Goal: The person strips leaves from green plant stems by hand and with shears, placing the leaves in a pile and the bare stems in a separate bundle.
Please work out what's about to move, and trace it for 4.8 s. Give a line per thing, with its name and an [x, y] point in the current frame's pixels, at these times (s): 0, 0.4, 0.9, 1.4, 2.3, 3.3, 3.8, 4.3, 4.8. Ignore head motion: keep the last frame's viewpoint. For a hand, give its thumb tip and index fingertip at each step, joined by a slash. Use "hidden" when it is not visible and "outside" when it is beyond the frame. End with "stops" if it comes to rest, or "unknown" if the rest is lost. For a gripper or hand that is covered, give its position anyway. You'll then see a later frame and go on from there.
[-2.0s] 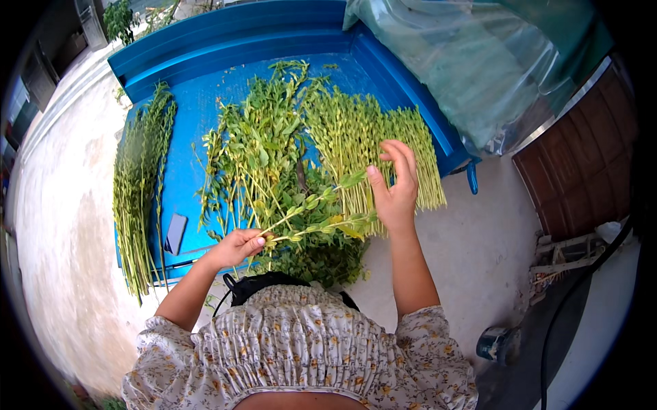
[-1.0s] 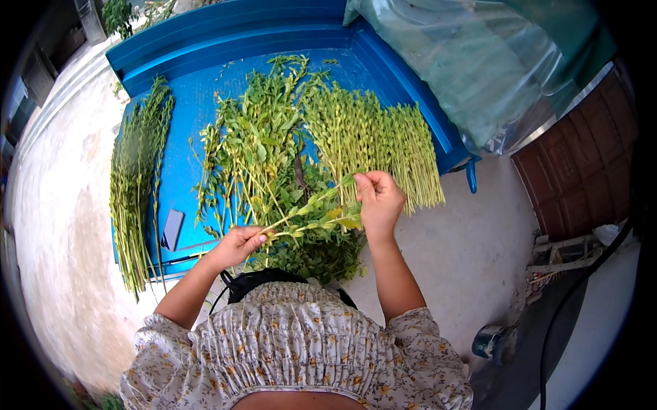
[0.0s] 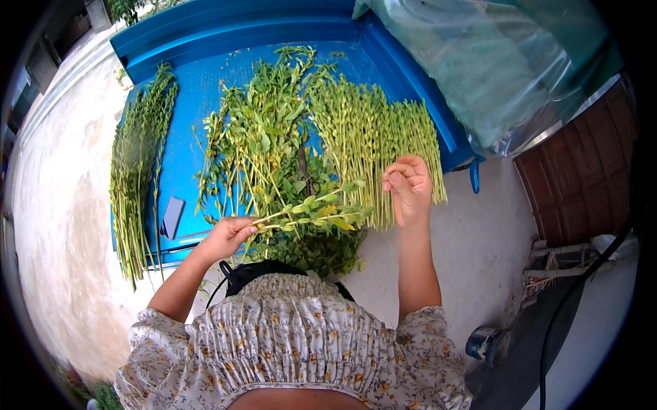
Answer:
pair of green stems with pods and leaves: [306, 212] [307, 216] [302, 220] [310, 220] [307, 219] [298, 195] [295, 189] [293, 185] hidden
left hand: [256, 232]/[259, 227] [254, 232]/[258, 228] [253, 238]/[259, 238] [261, 239]/[264, 238] [255, 237]/[255, 233] [253, 227]/[263, 228] [255, 222]/[264, 226] [260, 218]/[273, 226] unknown
right hand: [392, 174]/[397, 160] [366, 197]/[360, 178] [384, 185]/[387, 168] [364, 180]/[361, 183] [376, 177]/[371, 166] [384, 186]/[387, 172] [325, 198]/[329, 191] [311, 195]/[315, 188] [364, 179]/[379, 165]

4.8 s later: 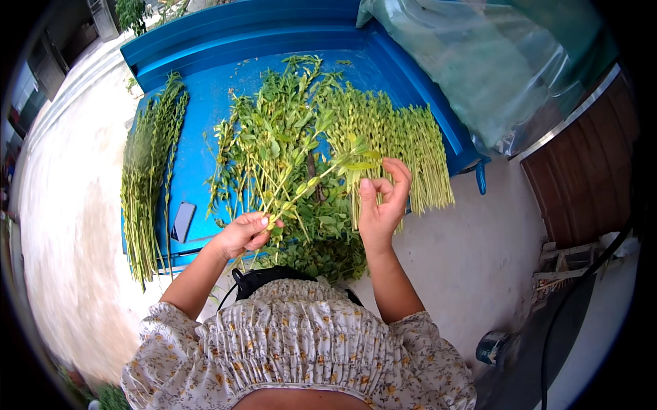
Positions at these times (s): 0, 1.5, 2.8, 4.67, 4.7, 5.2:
right hand: [366, 177]/[381, 163] [357, 186]/[355, 174] [362, 186]/[358, 175] [324, 202]/[325, 195] [324, 203]/[326, 195] [349, 179]/[346, 177]

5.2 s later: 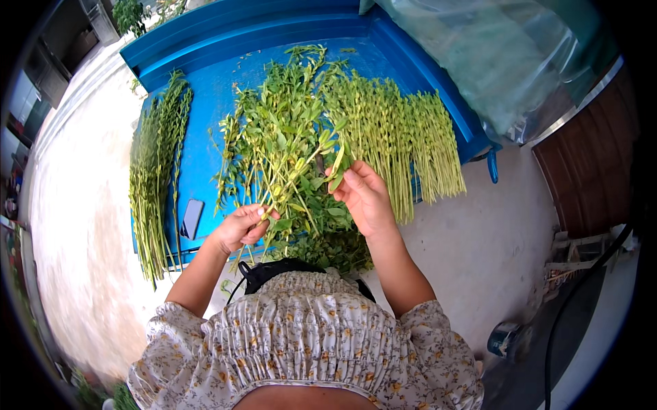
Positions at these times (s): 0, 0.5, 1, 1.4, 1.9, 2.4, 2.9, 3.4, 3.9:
left hand: [261, 208]/[276, 218] [261, 209]/[274, 218] [256, 214]/[268, 218] [256, 217]/[265, 218] [253, 217]/[260, 217] [251, 218]/[258, 218] [251, 218]/[257, 219] [249, 221]/[258, 226] [249, 219]/[259, 225]
right hand: [348, 172]/[346, 169] [349, 175]/[346, 166] [353, 180]/[351, 168] [377, 172]/[368, 159] [375, 179]/[376, 158] [376, 183]/[379, 164] [381, 182]/[386, 172] [397, 173]/[395, 170] [367, 172]/[363, 155]

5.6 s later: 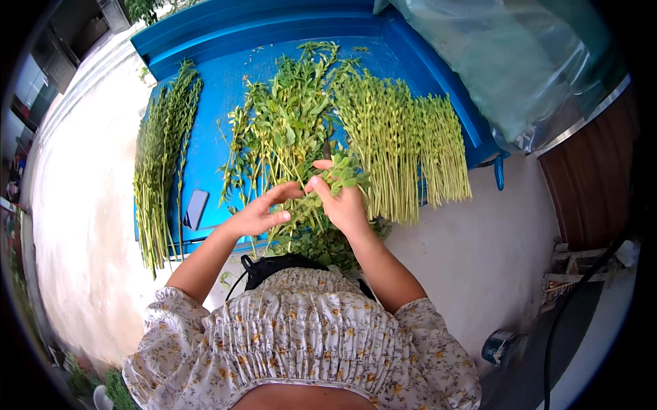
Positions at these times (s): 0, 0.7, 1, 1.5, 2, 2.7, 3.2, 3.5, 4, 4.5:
pair of green stems with pods and leaves: [322, 192] [304, 188] [313, 193] [310, 196] [309, 208] [315, 219] [314, 216] [317, 219] [319, 215] [322, 217]
left hand: [288, 218]/[293, 190] [302, 175]/[300, 165] [312, 187]/[314, 171] [311, 179]/[317, 177] [302, 190]/[318, 192] [320, 205]/[322, 197] [314, 202]/[323, 202] [326, 214]/[327, 210] [317, 207]/[320, 207] [324, 213]/[325, 210]
right hand: [314, 182]/[317, 166] [320, 198]/[322, 174] [341, 189]/[337, 174] [330, 190]/[340, 174] [331, 191]/[332, 184] [336, 190]/[335, 184] [337, 207]/[335, 204] [332, 203]/[333, 199] [339, 209]/[339, 203] [337, 215]/[341, 211]

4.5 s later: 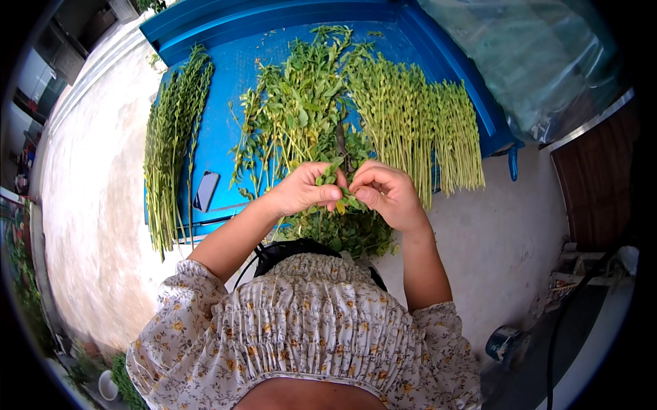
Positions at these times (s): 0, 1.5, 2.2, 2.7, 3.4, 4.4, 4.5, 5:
pair of green stems with pods and leaves: [338, 196] [338, 203] [328, 175] [332, 175] [336, 181] stops
left hand: [340, 191]/[340, 190] [338, 196]/[346, 201] [321, 149]/[330, 155] [334, 165]/[340, 164] [325, 155]/[344, 137] [318, 150]/[351, 140] [321, 149]/[350, 140] [331, 153]/[354, 148]
right hand: [354, 194]/[357, 191] [335, 162]/[335, 161] [342, 175]/[337, 173] [334, 173]/[333, 173] [349, 172]/[351, 150] [358, 171]/[360, 158] [349, 176]/[351, 164] [349, 165]/[354, 161]

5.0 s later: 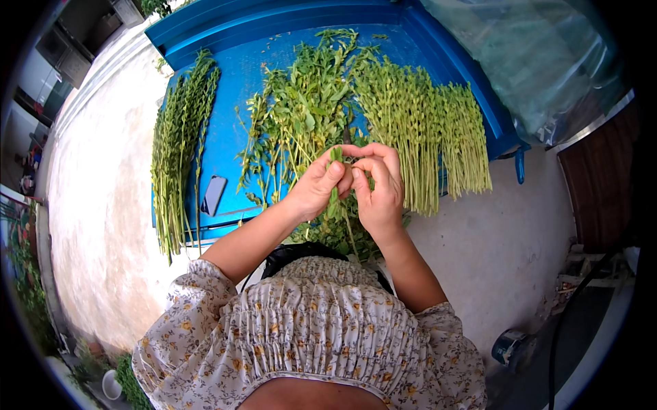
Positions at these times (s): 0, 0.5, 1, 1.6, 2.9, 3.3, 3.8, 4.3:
pair of green stems with pods and leaves: [340, 193] [340, 192] [341, 187] [348, 181] [326, 166] [334, 161] [333, 163] [328, 163]
left hand: [336, 161]/[359, 155] [333, 159]/[359, 156] [334, 144]/[354, 145] [347, 163]/[353, 160] [285, 73]/[299, 82] [266, 105]/[292, 98] [259, 112]/[300, 104] [315, 147]/[340, 143]
right hand: [354, 172]/[360, 169] [350, 177]/[354, 174] [347, 187]/[358, 163] [362, 168]/[374, 157] [346, 216]/[340, 206] [377, 209]/[376, 201] [383, 212]/[384, 203] [373, 222]/[370, 215]

